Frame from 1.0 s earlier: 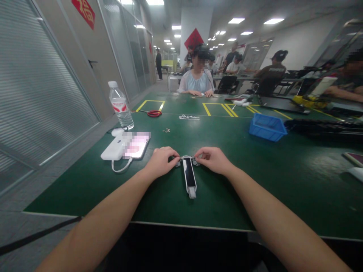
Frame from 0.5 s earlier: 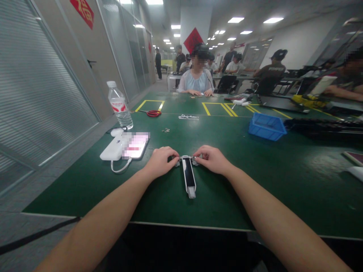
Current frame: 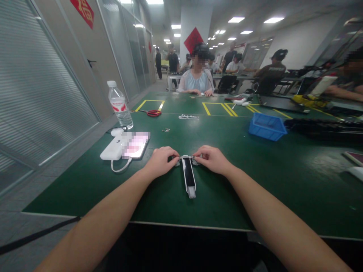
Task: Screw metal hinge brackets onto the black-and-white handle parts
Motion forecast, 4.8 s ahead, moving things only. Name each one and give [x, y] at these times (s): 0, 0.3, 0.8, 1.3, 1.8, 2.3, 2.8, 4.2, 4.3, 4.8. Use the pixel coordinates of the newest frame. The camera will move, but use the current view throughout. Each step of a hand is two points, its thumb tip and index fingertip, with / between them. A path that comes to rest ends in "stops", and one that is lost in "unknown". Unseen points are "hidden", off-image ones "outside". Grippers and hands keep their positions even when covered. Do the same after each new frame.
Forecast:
right hand: [195, 159]/[193, 158] [196, 157]/[194, 156] [196, 151]/[196, 156] [194, 156]/[193, 155] stops

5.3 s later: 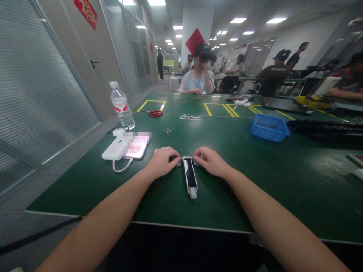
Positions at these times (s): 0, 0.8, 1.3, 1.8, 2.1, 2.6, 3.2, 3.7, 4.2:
black-and-white handle part: [191, 176] [190, 177] [191, 176] [191, 176] [191, 176] [190, 176] [190, 177] [191, 164] [283, 163]
metal hinge bracket: [179, 164] [178, 164] [179, 164] [179, 163] [179, 164] [178, 163] [175, 162] [178, 158] [259, 157]
left hand: [179, 159]/[180, 159] [179, 159]/[180, 159] [179, 159]/[180, 160] [179, 158]/[180, 159] [180, 157]/[180, 160] [180, 157]/[180, 158] [170, 143]/[172, 141] [170, 143]/[172, 142] [173, 146]/[174, 146]
right hand: [195, 158]/[196, 159] [195, 154]/[194, 157] [196, 159]/[195, 159] [195, 158]/[193, 159] [195, 158]/[193, 159] [195, 158]/[194, 160] [190, 163]/[194, 155] [191, 170]/[192, 158] [281, 170]/[284, 160]

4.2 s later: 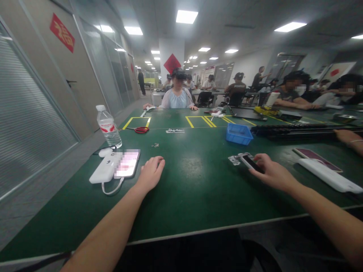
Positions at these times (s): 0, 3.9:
left hand: [163, 161]/[164, 160] [167, 168]/[166, 168]

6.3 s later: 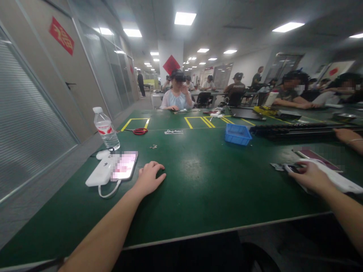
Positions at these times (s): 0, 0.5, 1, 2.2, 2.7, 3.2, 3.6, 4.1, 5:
black-and-white handle part: [297, 168] [286, 161] [282, 162] hidden hidden [239, 174] [193, 175] [196, 178] [209, 207]
metal hinge bracket: [277, 167] [268, 161] [268, 162] hidden [260, 158] [260, 158] [260, 158] [223, 158] [174, 159]
metal hinge bracket: hidden [288, 148] [285, 150] hidden [270, 161] stops
left hand: [164, 174]/[164, 170] [164, 174]/[164, 170] [164, 174]/[165, 170] [165, 174]/[164, 170] [164, 174]/[164, 170] [165, 174]/[166, 169] [177, 182]/[182, 168] [190, 196]/[198, 186] [197, 210]/[207, 193]
right hand: [287, 169]/[296, 164] [281, 162]/[281, 154] [279, 163]/[277, 156] unknown

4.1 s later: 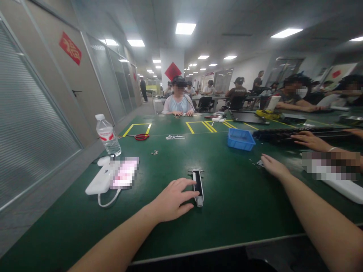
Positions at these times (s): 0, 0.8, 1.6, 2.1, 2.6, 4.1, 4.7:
black-and-white handle part: [198, 187] [213, 218] [208, 210] [208, 210] [208, 210] [208, 210] [214, 215]
metal hinge bracket: [226, 166] [176, 166] [176, 166] [177, 166] hidden hidden [160, 173]
left hand: [192, 207]/[201, 196] [199, 223]/[210, 204] [183, 171]/[177, 157] [184, 171]/[179, 157] [185, 173]/[188, 161] [160, 171]/[165, 170] [158, 171]/[157, 164]

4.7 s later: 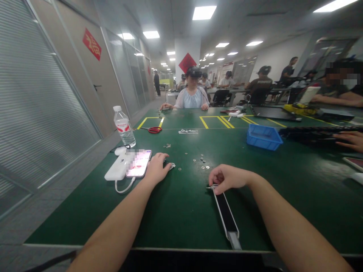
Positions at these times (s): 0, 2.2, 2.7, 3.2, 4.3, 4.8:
black-and-white handle part: [226, 213] [205, 195] stops
metal hinge bracket: [172, 165] [163, 160] stops
right hand: [214, 194]/[210, 188] [194, 177]/[194, 179] [194, 177]/[194, 178] [193, 176]/[194, 177] [197, 174]/[196, 174] [197, 177]/[198, 177]

